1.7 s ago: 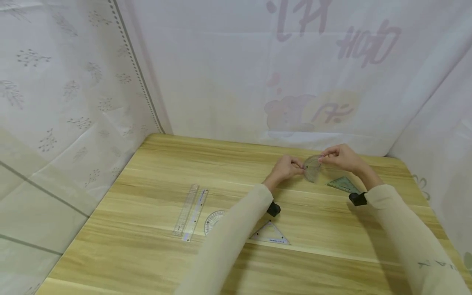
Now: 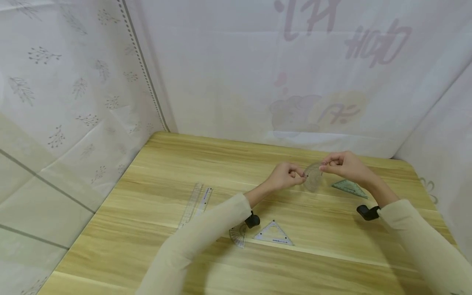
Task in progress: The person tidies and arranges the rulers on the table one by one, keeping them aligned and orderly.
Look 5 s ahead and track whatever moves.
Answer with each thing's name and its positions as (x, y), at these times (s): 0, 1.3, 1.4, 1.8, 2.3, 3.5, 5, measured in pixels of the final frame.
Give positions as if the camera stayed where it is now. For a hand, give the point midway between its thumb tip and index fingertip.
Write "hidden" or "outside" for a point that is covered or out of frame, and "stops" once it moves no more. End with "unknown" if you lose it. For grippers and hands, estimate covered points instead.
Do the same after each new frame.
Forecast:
gray translucent protractor: (313, 178) (292, 185) (289, 183) (270, 185) (255, 186) (229, 190) (224, 191)
left hand: (301, 181) (282, 188) (278, 187) (260, 188) (245, 189) (219, 193) (212, 195)
right hand: (316, 168) (297, 175) (292, 174) (276, 176) (262, 177) (235, 181) (229, 183)

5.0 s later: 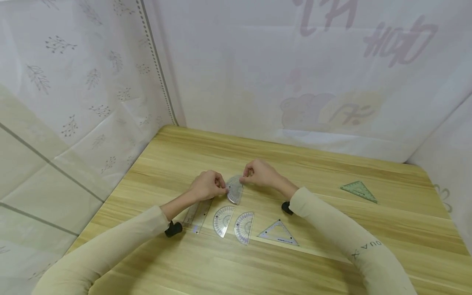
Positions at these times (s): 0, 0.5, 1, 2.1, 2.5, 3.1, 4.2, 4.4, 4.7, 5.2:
left hand: (219, 192) (219, 190) (223, 186) (266, 184) (287, 180) (304, 182) (329, 185) (332, 188) (337, 191) (338, 190)
right hand: (236, 181) (236, 180) (238, 179) (291, 186) (319, 187) (344, 187) (362, 191) (361, 192) stops

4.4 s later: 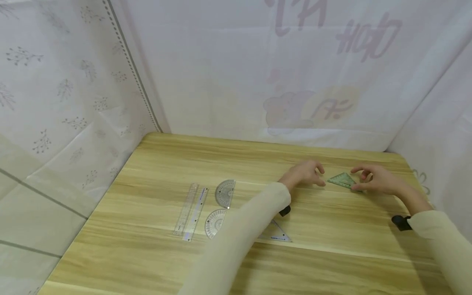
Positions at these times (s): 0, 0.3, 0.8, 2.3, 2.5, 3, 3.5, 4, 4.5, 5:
left hand: (320, 180) (325, 182) stops

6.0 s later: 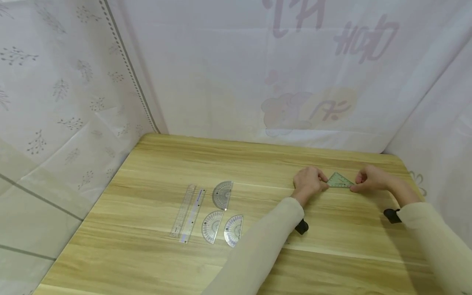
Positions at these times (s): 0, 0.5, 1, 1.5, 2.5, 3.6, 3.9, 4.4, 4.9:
left hand: (324, 185) (324, 186) (322, 185) (323, 185) (323, 185) (323, 184) (323, 184) (322, 182) (318, 176)

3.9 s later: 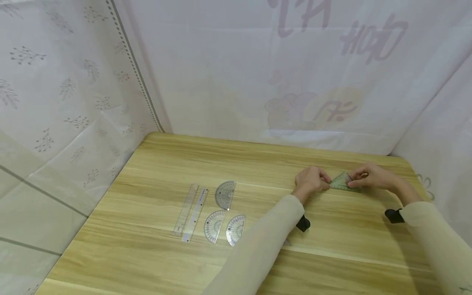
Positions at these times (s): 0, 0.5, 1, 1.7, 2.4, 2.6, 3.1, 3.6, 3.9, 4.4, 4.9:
green triangle ruler: (343, 182) (342, 180) (339, 175) (333, 169) (311, 183) (305, 184) (296, 190) (284, 197) (280, 199) (277, 202) (276, 202)
left hand: (327, 186) (326, 184) (322, 178) (313, 172) (291, 187) (285, 190) (275, 196) (264, 204) (261, 207) stops
right hand: (345, 184) (346, 183) (343, 179) (337, 173) (316, 187) (312, 190) (303, 196) (290, 203) (286, 205) (282, 208) (281, 208)

